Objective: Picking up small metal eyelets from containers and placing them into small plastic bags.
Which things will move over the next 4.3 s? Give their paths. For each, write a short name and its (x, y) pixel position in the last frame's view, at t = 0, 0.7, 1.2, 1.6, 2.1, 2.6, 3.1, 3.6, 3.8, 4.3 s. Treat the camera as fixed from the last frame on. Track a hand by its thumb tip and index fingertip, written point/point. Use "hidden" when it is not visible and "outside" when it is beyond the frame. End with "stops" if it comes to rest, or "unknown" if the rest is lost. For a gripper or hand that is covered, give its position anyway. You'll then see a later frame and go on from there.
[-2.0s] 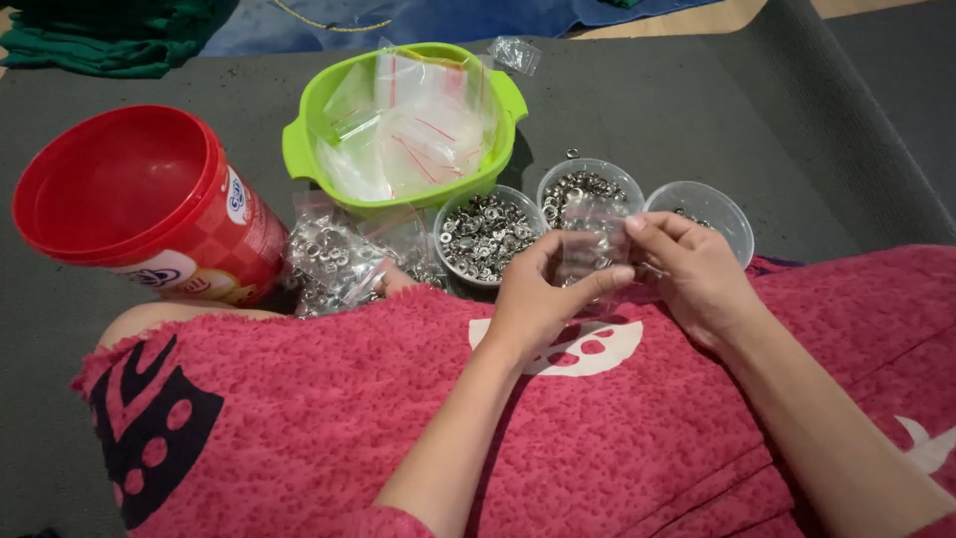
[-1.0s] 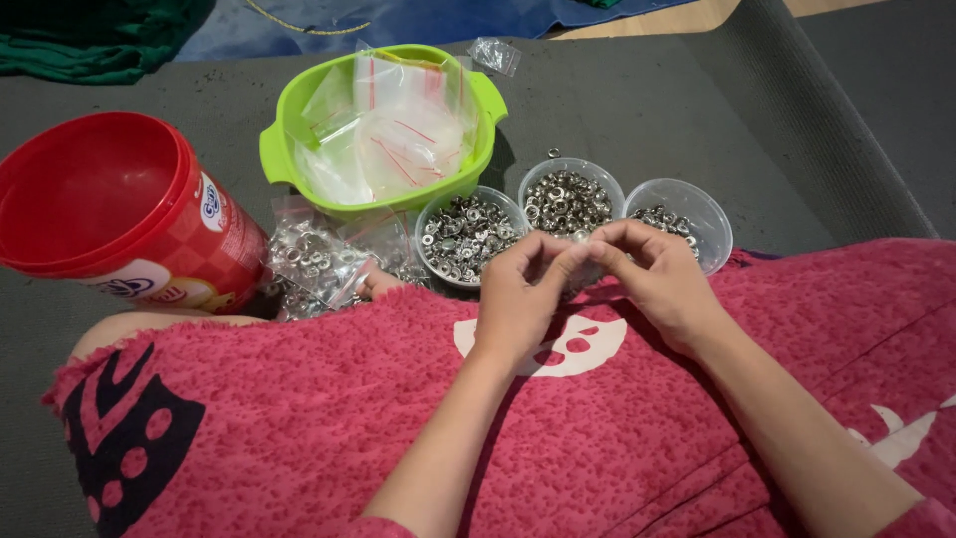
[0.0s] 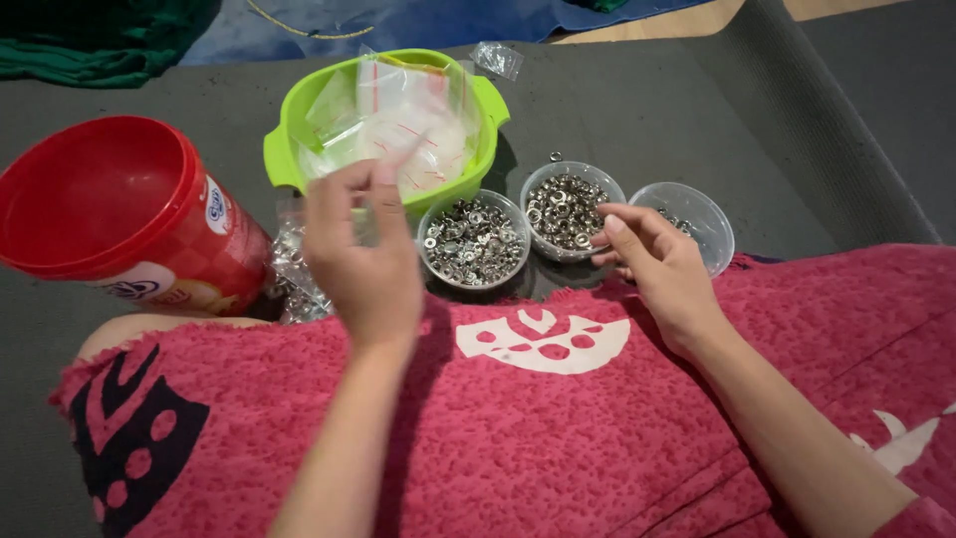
small clear zip bag of eyelets: (358, 224) (331, 262) stops
small clear zip bag: hidden (414, 143) (412, 146) (458, 148) (605, 239) (578, 238) (571, 231) (550, 225) stops
left hand: (381, 170)/(387, 169) (434, 173)/(429, 149) (455, 184)/(443, 155) (456, 153)/(446, 100) (595, 254)/(611, 237) (550, 247)/(566, 233) (612, 268)/(581, 252) (589, 253)/(570, 254) stops
right hand: (612, 220)/(603, 209) (591, 243)/(576, 230) (589, 249)/(572, 236) (586, 233)/(572, 232) (627, 206)/(596, 215) (599, 231)/(595, 234) (586, 239)/(601, 240) (595, 233)/(582, 233) (594, 228)/(581, 231) (591, 242)/(571, 240)

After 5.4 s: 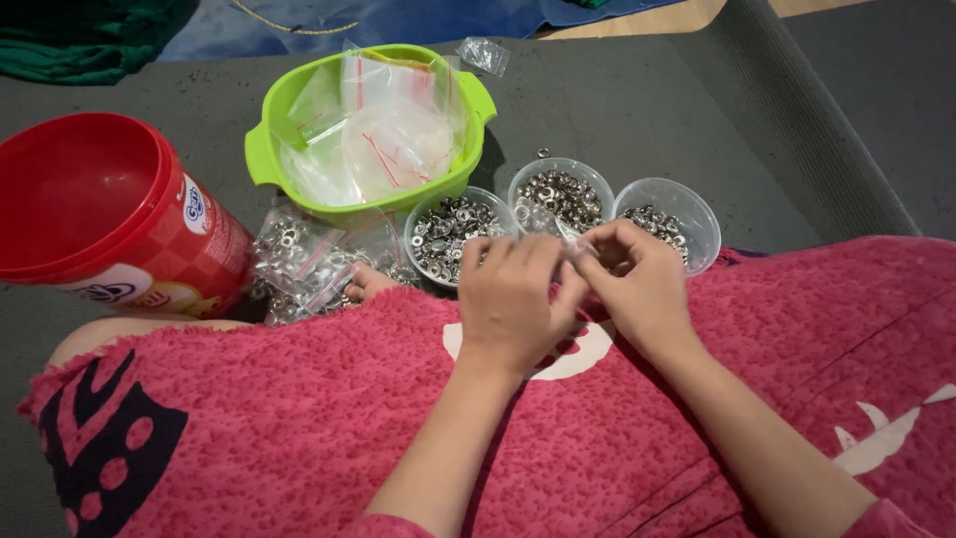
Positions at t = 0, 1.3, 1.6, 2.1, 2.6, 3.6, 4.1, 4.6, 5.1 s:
small clear zip bag: (550, 233) (558, 275) (549, 271) (549, 276) (527, 277) (442, 270) (440, 273) (428, 271) (413, 271)
left hand: (571, 267)/(557, 265) (567, 273)/(566, 244) (561, 270)/(555, 246) (571, 287)/(569, 245) (547, 267)/(530, 276) (469, 261)/(460, 267) (473, 259)/(449, 264) (446, 255)/(430, 265) (427, 253)/(417, 264)
right hand: (572, 254)/(572, 241) (557, 280)/(557, 256) (562, 276)/(547, 271) (547, 280)/(537, 285) (523, 271)/(524, 278) (449, 209)/(452, 196) (444, 254)/(427, 252) (443, 204)/(424, 194) (431, 241)/(423, 235)

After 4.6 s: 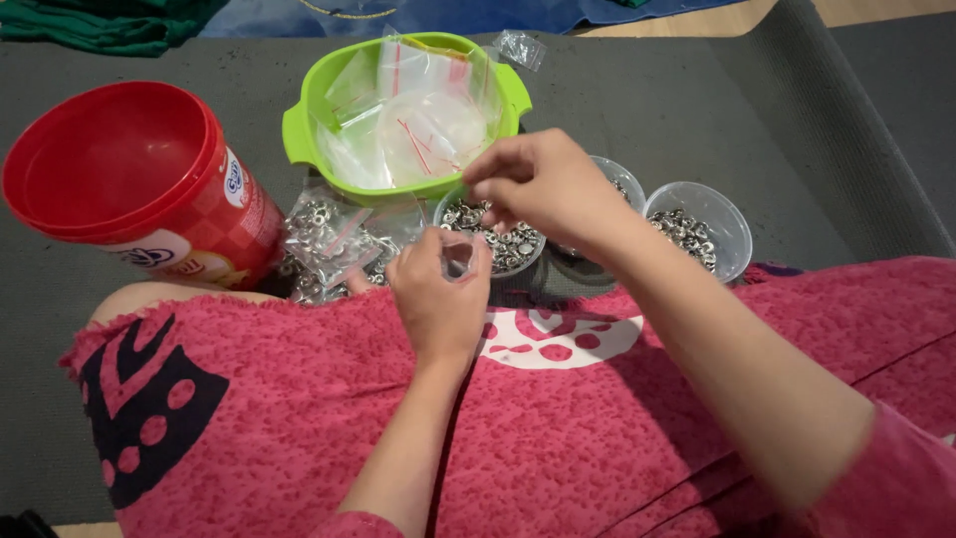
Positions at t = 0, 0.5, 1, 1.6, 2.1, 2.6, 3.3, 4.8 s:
small clear zip bag: (462, 257) (447, 256) stops
small metal eyelet: hidden hidden (459, 205) (451, 226) hidden hidden hidden hidden
left hand: (480, 243)/(465, 252) (462, 239)/(452, 250) (472, 235)/(459, 245) (465, 244)/(449, 245) (448, 232)/(442, 232) (450, 228)/(444, 227) (451, 230)/(446, 229) (473, 241)/(446, 234)
right hand: (483, 191)/(464, 180) (462, 229)/(454, 223) (474, 207)/(456, 200) (460, 218)/(445, 213) (479, 250)/(475, 247) (476, 248)/(464, 241) (500, 233)/(490, 224) (447, 224)/(431, 216)

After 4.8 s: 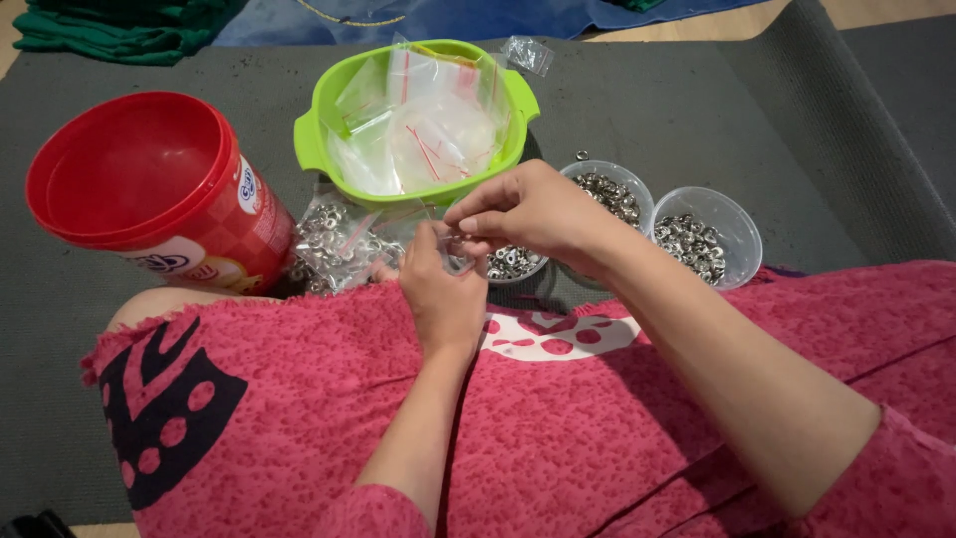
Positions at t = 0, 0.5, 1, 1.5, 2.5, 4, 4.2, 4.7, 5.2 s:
small clear zip bag: (456, 254) (427, 261) (468, 250) (459, 250) (462, 247) (575, 251) (575, 252) (578, 252) (569, 247)
small metal eyelet: hidden hidden (506, 182) (467, 219) hidden hidden hidden hidden hidden
small metal eyelet: hidden hidden hidden hidden hidden (586, 189) (566, 241) hidden hidden
left hand: (486, 245)/(460, 237) (392, 200)/(394, 211) (501, 231)/(487, 228) (495, 240)/(474, 231) (483, 237)/(473, 231) (597, 250)/(586, 240) (603, 248)/(592, 239) (594, 247)/(589, 214) (603, 246)/(577, 220)
right hand: (461, 228)/(445, 220) (503, 261)/(493, 258) (507, 187)/(505, 170) (478, 227)/(467, 198) (485, 203)/(482, 185) (592, 201)/(585, 178) (593, 200)/(584, 191) (587, 232)/(581, 224) (592, 218)/(587, 196)

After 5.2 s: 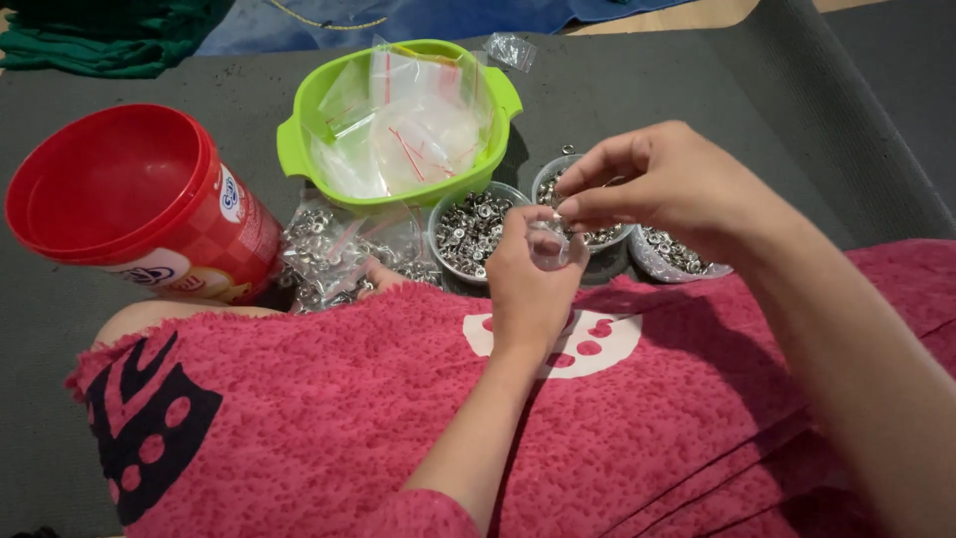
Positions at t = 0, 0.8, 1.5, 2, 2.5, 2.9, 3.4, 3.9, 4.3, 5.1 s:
small clear zip bag: (548, 245) (561, 254) (567, 257) (571, 259) (572, 259) (570, 260) (572, 261) (574, 261) (569, 261) (591, 271)
small metal eyelet: hidden hidden hidden hidden hidden (663, 210) (568, 237) (567, 249) hidden hidden
left hand: (582, 243)/(555, 218) (592, 248)/(576, 238) (592, 253)/(583, 243) (599, 259)/(582, 246) (597, 257)/(585, 245) (590, 257)/(583, 250) (593, 264)/(580, 256) (600, 259)/(583, 255) (601, 270)/(547, 199) (593, 240)/(596, 254)
right hand: (564, 216)/(560, 194) (655, 256)/(648, 247) (624, 229)/(620, 219) (577, 235)/(556, 233) (651, 250)/(641, 238) (658, 212)/(668, 205) (573, 236)/(569, 234) (578, 255)/(560, 251) (633, 221)/(652, 196) (598, 256)/(600, 248)

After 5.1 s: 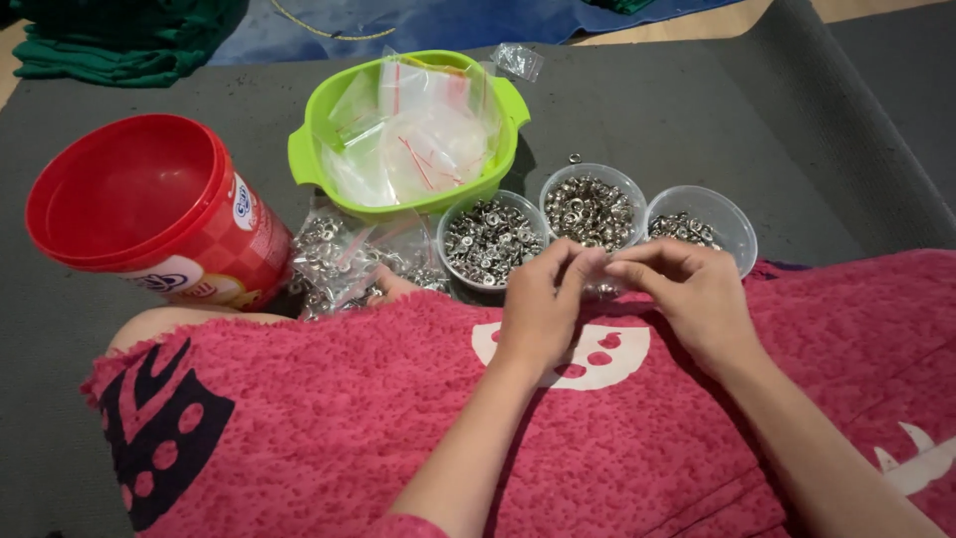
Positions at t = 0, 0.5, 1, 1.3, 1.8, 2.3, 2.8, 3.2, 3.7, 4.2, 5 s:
small clear zip bag: (600, 279) (589, 274) (369, 259) (350, 259) stops
small empty clear zip bag: hidden hidden (447, 158) (443, 116) (518, 236) (587, 283) (597, 278) (587, 251) (597, 284) (615, 278) (598, 285)
left hand: (603, 249)/(605, 263) (575, 250)/(578, 269) (364, 270)/(347, 224) (426, 279)/(433, 261) (519, 232)/(523, 240) (603, 279)/(594, 279) (629, 292)/(612, 298) (613, 278)/(590, 312) (612, 308)/(593, 325) (613, 300)/(605, 264) (588, 288)/(593, 270)
right hand: (608, 265)/(610, 256) (602, 244)/(595, 255) (451, 171)/(447, 156) (451, 96)/(439, 78) (554, 214)/(550, 194) (608, 295)/(610, 270) (635, 274)/(628, 271) (597, 318)/(604, 304) (616, 300)/(595, 282) (616, 290)/(625, 272) (586, 314)/(569, 333)

